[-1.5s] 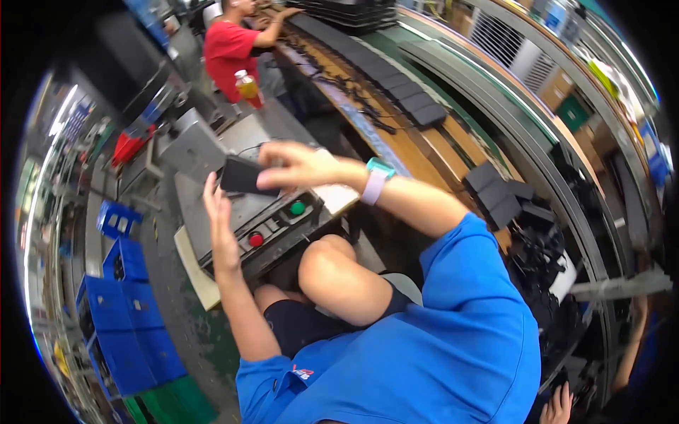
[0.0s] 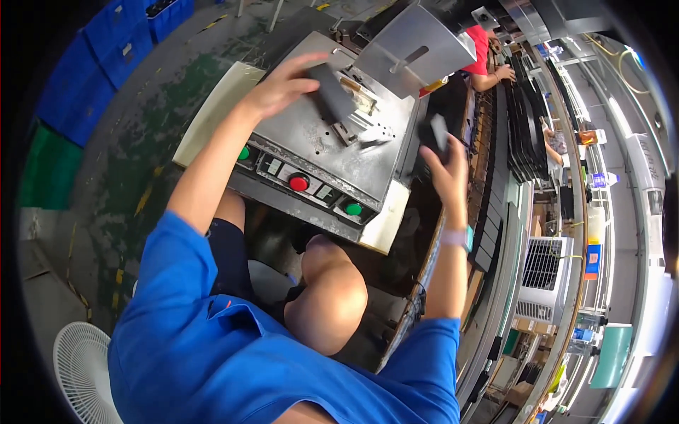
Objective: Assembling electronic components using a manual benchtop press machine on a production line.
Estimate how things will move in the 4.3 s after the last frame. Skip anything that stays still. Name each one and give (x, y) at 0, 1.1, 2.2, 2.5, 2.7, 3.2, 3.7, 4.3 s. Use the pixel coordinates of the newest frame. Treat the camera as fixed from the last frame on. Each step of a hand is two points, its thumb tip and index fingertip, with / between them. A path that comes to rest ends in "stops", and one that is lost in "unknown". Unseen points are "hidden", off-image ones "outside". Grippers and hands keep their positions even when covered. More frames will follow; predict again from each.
black power adapter: (332, 93) (445, 170) hidden hidden hidden hidden hidden hidden
black power adapter: (435, 136) (353, 97) (353, 97) (354, 90) (309, 124) (231, 169) (363, 178) hidden
black power adapter: hidden hidden (563, 271) (506, 186) (415, 123) (351, 97) stops
left hand: (307, 87)/(322, 56) (337, 182)/(349, 141) (322, 120)/(320, 104) (343, 91)/(349, 57) (287, 114)/(314, 82) (241, 178)/(236, 148) (335, 173)/(342, 118) (281, 256)/(293, 219)
right hand: (424, 149)/(441, 133) (436, 195)/(447, 183) (542, 258)/(575, 266) (502, 193)/(511, 182) (410, 136)/(426, 124) (352, 174)/(366, 124) (334, 197)/(332, 170) (492, 319)/(496, 327)

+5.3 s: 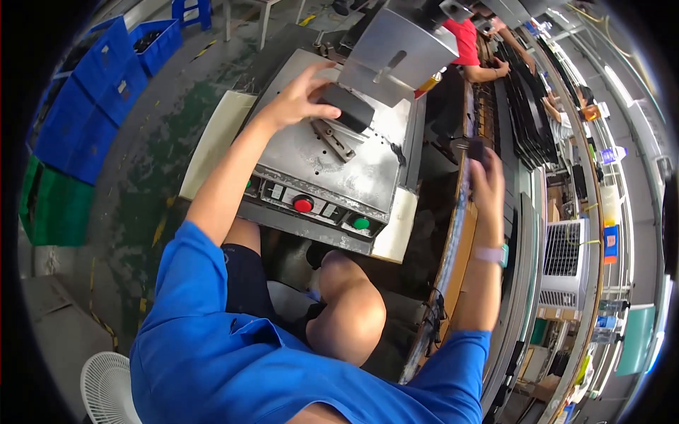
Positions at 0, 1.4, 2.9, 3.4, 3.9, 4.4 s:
black power adapter: (346, 107) (353, 190) hidden hidden hidden hidden
black power adapter: (476, 152) (369, 130) (340, 107) (233, 193) (237, 230) (245, 193)
black power adapter: hidden hidden (579, 219) (385, 120) (339, 104) (346, 109)
left hand: (332, 118)/(332, 69) (334, 182)/(337, 142) (328, 108)/(325, 71) (212, 189)/(238, 142) (222, 217)/(232, 198) (266, 207)/(257, 173)
right hand: (472, 162)/(480, 149) (331, 231)/(342, 175) (556, 214)/(582, 215) (386, 131)/(395, 118) (346, 123)/(348, 89) (349, 232)/(359, 181)

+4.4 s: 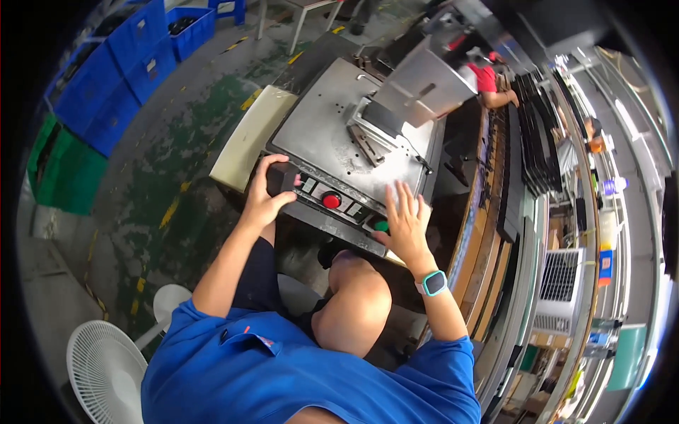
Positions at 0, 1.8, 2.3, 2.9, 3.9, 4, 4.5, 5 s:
black power adapter: (382, 118) (381, 116) (295, 188) (288, 176) hidden hidden hidden hidden
black power adapter: hidden (467, 182) (402, 121) (382, 122) (382, 122) (382, 122) (376, 115) (306, 182)
black power adapter: hidden hidden hidden hidden (445, 369) (445, 362) (555, 251) (394, 120)
left hand: (299, 195)/(295, 162) (372, 119)/(378, 92) (268, 180)/(297, 154) (298, 193)/(296, 161) (320, 235)/(328, 230) (330, 232)/(342, 224) (367, 110)/(368, 84) (279, 169)/(297, 149)
right hand: (370, 231)/(386, 184) (469, 186)/(466, 184) (398, 132)/(409, 108) (372, 225)/(394, 176) (450, 348)/(474, 352) (442, 347)/(470, 347) (542, 259)/(537, 255) (394, 133)/(407, 110)

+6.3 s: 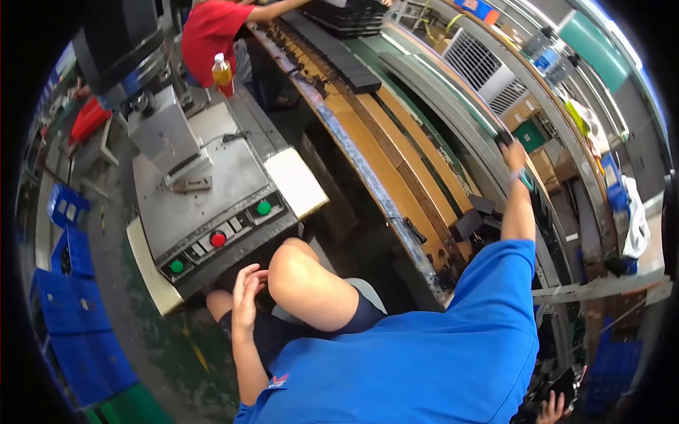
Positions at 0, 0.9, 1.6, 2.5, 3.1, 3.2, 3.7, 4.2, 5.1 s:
black power adapter: (185, 164) (185, 164) (190, 285) (288, 115) hidden hidden hidden hidden hidden
black power adapter: (467, 225) (467, 30) (162, 169) (170, 168) stops
left hand: (253, 276)/(259, 265) (165, 179)/(142, 165) (156, 288)/(152, 265) (266, 269)/(247, 230) (307, 273)/(303, 256) (307, 269)/(303, 253) (300, 265)/(294, 256) (304, 264)/(296, 253) (290, 267)/(289, 253)
right hand: (497, 144)/(509, 143) (469, 40)/(464, 16) (185, 167)/(165, 152) (307, 120)/(310, 102) (400, 128)/(396, 116) (320, 251)/(287, 232) outside outside outside

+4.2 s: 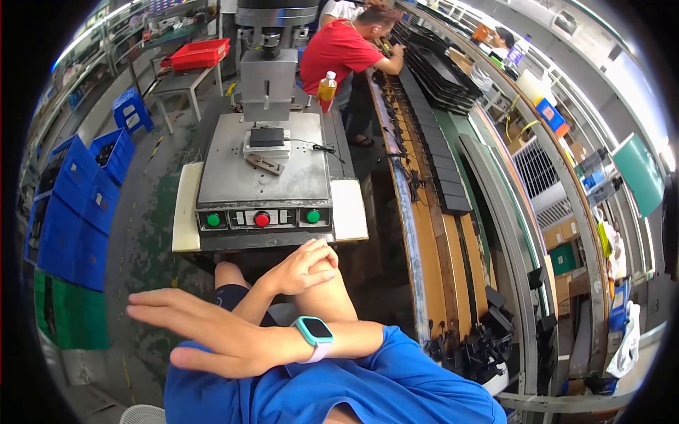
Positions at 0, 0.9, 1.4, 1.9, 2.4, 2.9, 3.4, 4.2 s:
black power adapter: (266, 137) (266, 137) (266, 137) (263, 138) (194, 220) (203, 236) (280, 176) hidden
black power adapter: (456, 205) (456, 205) (456, 200) (495, 148) (295, 131) (265, 142) stops
left hand: (333, 278)/(331, 267) (320, 273)/(324, 263) (238, 246)/(240, 242) (259, 145)/(248, 119) (185, 225)/(200, 204) (226, 244)/(210, 227) (258, 177)/(257, 153) (294, 254)/(302, 250)
right hand: (194, 407)/(171, 389) (238, 408)/(205, 394) (436, 201)/(469, 202) (477, 150)/(500, 140) (302, 140)/(302, 126) (305, 188)/(286, 148) (277, 198)/(269, 184) (445, 187)/(465, 186)

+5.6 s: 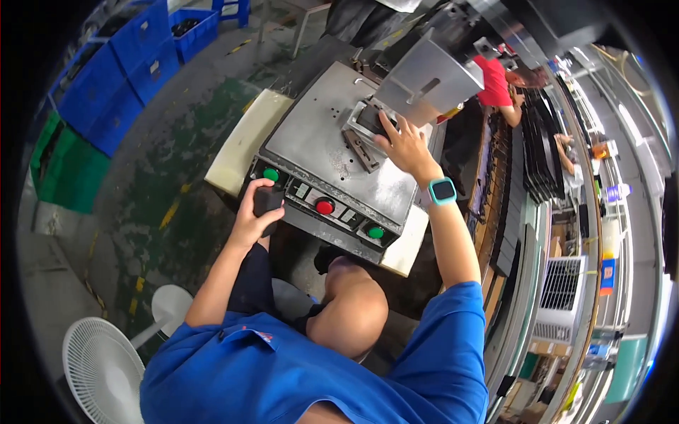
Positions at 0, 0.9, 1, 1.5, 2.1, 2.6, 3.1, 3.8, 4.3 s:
black power adapter: (267, 204) (540, 298) (526, 331) hidden hidden hidden hidden hidden hidden
black power adapter: (373, 119) (375, 123) (375, 123) (375, 123) (375, 123) (284, 180) (272, 179) (540, 302) hidden
black power adapter: hidden (511, 280) (511, 280) (505, 265) (578, 249) (398, 130) (380, 129) stops
left hand: (276, 205)/(273, 185) (357, 325)/(377, 286) (354, 326)/(370, 292) (364, 332)/(380, 304) (356, 118)/(361, 85) (265, 158)/(289, 139) (277, 190)/(276, 162) (300, 226)/(314, 224) (341, 269)/(346, 269)
right hand: (373, 153)/(384, 114) (532, 307)/(543, 311) (519, 334)/(526, 340) (486, 246)/(502, 266) (561, 247)/(569, 244) (395, 140)/(413, 117) (375, 231)/(393, 181) (531, 307)/(544, 308) (500, 242)/(514, 259)

